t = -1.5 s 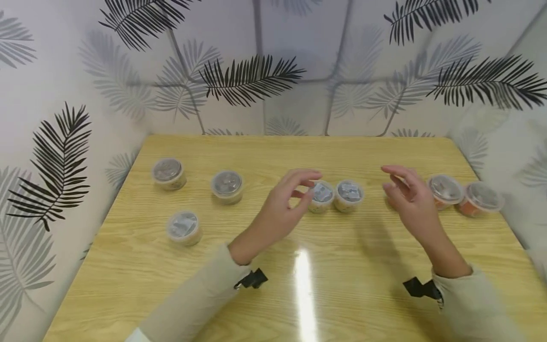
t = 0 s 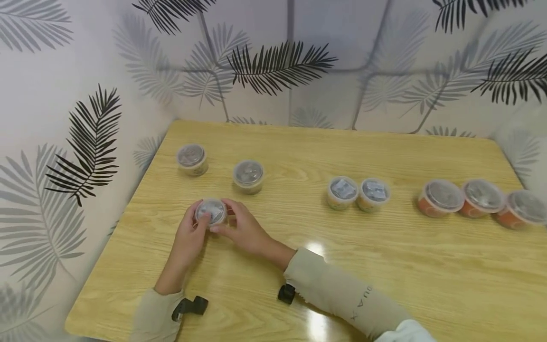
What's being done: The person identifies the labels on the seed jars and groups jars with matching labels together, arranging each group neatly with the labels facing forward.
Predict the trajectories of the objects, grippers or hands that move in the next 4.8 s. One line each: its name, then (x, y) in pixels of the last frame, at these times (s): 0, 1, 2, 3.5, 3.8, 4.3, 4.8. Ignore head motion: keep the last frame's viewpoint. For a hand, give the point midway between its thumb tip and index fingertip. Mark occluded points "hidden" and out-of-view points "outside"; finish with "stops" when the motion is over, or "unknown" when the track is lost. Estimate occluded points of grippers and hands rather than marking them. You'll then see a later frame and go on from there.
small seed jar with silver-blue lid: (211, 215) (272, 203) (298, 185) (310, 191) stops
left hand: (213, 203) (266, 195) (290, 181) (303, 186) (305, 185) (280, 183) (235, 177)
right hand: (223, 210) (281, 194) (305, 184) (310, 189) (310, 191) (298, 191) (272, 191)

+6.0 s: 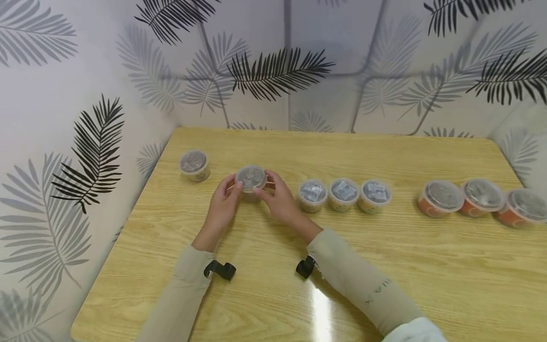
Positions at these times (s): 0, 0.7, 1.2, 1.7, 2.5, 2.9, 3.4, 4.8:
small seed jar with gray lid: (251, 181) (249, 193) stops
small seed jar with gray lid: (195, 165) (195, 165) (195, 165) (195, 165) (195, 165) (195, 165) (194, 165) (209, 169)
left hand: (244, 178) (241, 188) (243, 190) (243, 192) (199, 172) (187, 165) (185, 159) (205, 162)
right hand: (263, 178) (260, 188) (261, 191) (261, 192) (240, 181) (214, 180) (205, 173) (225, 168)

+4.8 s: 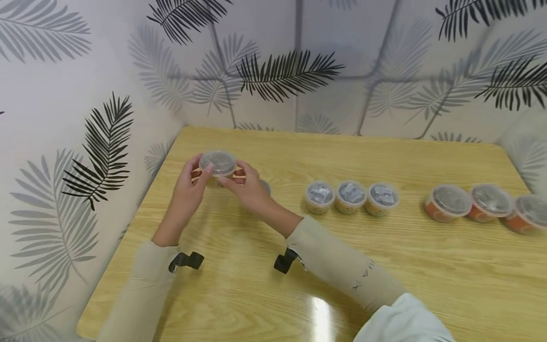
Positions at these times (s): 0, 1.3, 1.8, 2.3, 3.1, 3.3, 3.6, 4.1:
small seed jar with gray lid: (218, 168) (227, 178) (214, 183) (211, 187) (212, 190) (213, 193) (216, 193) hidden
left hand: (214, 161) (221, 171) (212, 178) (209, 181) (213, 184) stops
right hand: (233, 168) (242, 174) (232, 178) (224, 182) (221, 186) (221, 189) (222, 192) unknown

